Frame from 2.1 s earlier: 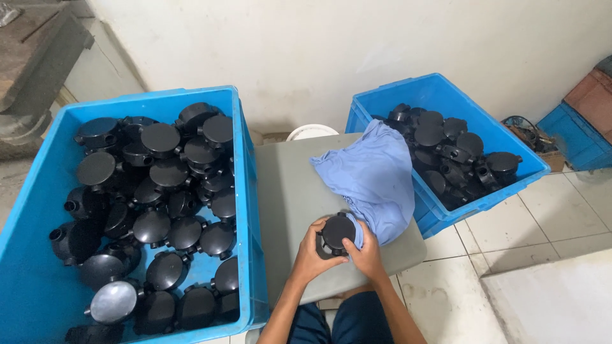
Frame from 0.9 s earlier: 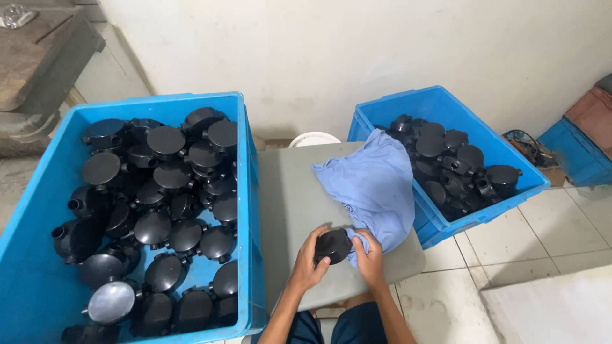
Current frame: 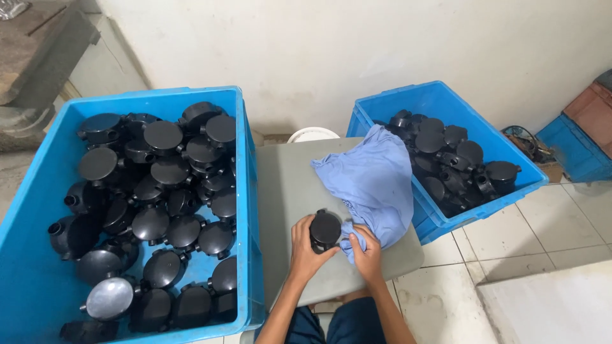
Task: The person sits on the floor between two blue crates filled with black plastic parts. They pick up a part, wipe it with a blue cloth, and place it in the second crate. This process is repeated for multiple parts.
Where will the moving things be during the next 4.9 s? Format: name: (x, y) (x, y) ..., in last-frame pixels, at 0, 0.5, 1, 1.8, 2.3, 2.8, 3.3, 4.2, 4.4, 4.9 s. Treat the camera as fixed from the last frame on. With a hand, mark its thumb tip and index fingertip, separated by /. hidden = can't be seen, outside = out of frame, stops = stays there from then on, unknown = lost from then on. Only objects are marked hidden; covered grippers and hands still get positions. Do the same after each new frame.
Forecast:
round black plastic part: (325, 230) (321, 231) (325, 235) (322, 237) (321, 238) (325, 236) (325, 237) (335, 241) (335, 243) (331, 245)
left hand: (340, 247)/(315, 216) (330, 242)/(315, 215) (338, 246)/(321, 215) (332, 245)/(324, 222) (334, 245)/(322, 219) (329, 246)/(322, 216) (339, 246)/(321, 219) (349, 257)/(333, 220) (340, 259)/(332, 219) (342, 263)/(326, 217)
right hand: (352, 234)/(348, 232) (322, 257)/(319, 233) (328, 244)/(331, 223) (323, 256)/(318, 235) (325, 245)/(320, 225) (320, 248)/(331, 217) (327, 247)/(332, 219) (338, 227)/(334, 233) (340, 227)/(332, 227) (334, 234)/(333, 224)

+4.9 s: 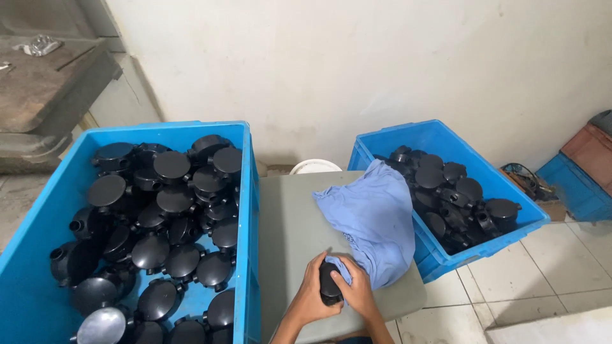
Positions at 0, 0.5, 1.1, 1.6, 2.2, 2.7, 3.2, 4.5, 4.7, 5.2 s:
round black plastic part: (330, 282) (329, 280) (329, 284) (328, 281) (329, 281) (333, 285) (333, 278) (319, 266) stops
left hand: (340, 301)/(325, 252) (342, 302)/(324, 251) (350, 311)/(327, 253) (340, 293)/(328, 254) (344, 292)/(332, 256) (340, 298)/(339, 263) (347, 296)/(333, 260) (330, 274)/(312, 249) (332, 277)/(318, 251) (334, 289)/(321, 253)
right hand: (333, 270)/(332, 259) (322, 299)/(332, 250) (324, 280)/(328, 256) (335, 271)/(330, 258) (338, 271)/(334, 259) (346, 267)/(343, 267) (349, 267)/(346, 261) (339, 276)/(334, 266) (336, 278)/(337, 264) (342, 275)/(339, 267)

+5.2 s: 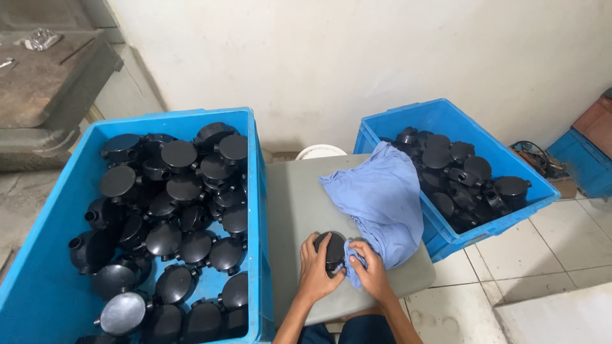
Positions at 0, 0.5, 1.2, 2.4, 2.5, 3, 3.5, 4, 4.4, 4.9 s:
right hand: (352, 256)/(349, 248) (346, 261)/(345, 249) (357, 260)/(351, 234) (359, 251)/(352, 246) (361, 250)/(353, 245) (376, 248)/(376, 231) (337, 264)/(331, 266) (336, 258)/(328, 255) (333, 256)/(335, 239) (339, 252)/(351, 230)

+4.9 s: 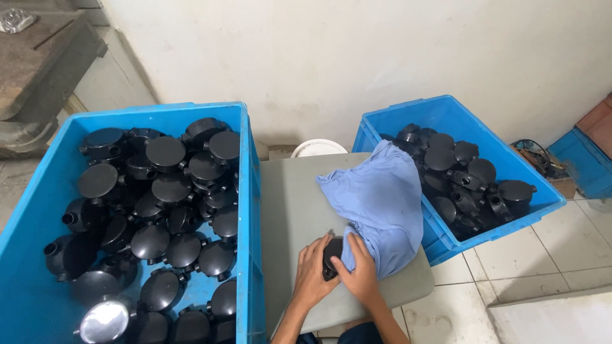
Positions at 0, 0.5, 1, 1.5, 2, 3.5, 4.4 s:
round black plastic part: (333, 256) (332, 250) (324, 249) (319, 251) (323, 251) (328, 253) (310, 246)
left hand: (344, 269)/(329, 234) (338, 267)/(323, 234) (319, 261)/(315, 231) (324, 259)/(309, 234) (322, 259)/(314, 241) (332, 262)/(315, 249) (319, 253)/(297, 241)
right hand: (334, 257)/(348, 234) (343, 268)/(345, 237) (319, 274)/(339, 234) (325, 270)/(333, 236) (331, 265)/(341, 232) (332, 254)/(339, 237) (334, 254)/(335, 246)

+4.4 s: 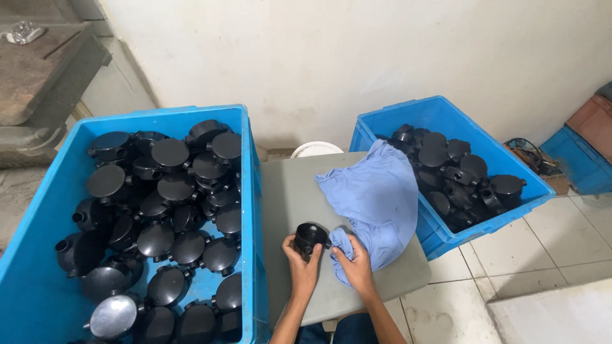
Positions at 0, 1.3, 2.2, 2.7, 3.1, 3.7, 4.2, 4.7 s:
round black plastic part: (311, 240) (309, 241) (319, 254) stops
left hand: (319, 247)/(298, 236) (316, 246)/(296, 238) (321, 252)/(316, 230) (319, 253)/(313, 226) (323, 253)/(316, 226) stops
right hand: (334, 247)/(335, 239) (328, 253)/(327, 237) (329, 248)/(324, 253) (335, 244)/(317, 243) (334, 248)/(319, 257) (343, 247)/(320, 254) stops

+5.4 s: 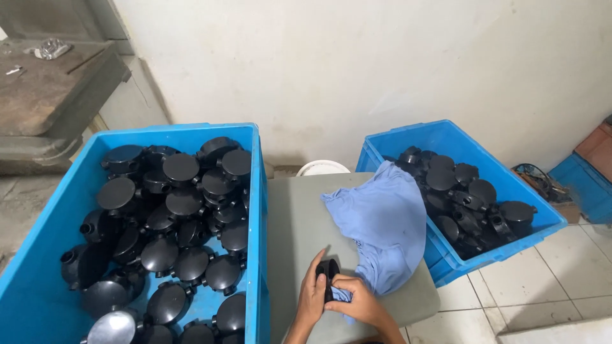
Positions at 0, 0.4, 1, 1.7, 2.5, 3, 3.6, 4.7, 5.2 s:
round black plastic part: (328, 277) (326, 275) (314, 268) (326, 267) (333, 274) (337, 277) (332, 276) (329, 272) (328, 292)
left hand: (322, 272)/(323, 250) (325, 273)/(316, 252) (325, 274)/(299, 253) (335, 278)/(317, 249) (329, 282)/(337, 265) (333, 284)/(340, 263) (349, 287)/(321, 252) (348, 288)/(318, 253) (342, 303)/(317, 269)
right hand: (321, 304)/(336, 301) (363, 270)/(363, 284) (373, 274)/(378, 262) (355, 294)/(371, 267) (343, 276)/(341, 270) (349, 273)/(343, 267) (360, 298)/(360, 277) (330, 285)/(321, 278) (339, 275)/(330, 261)

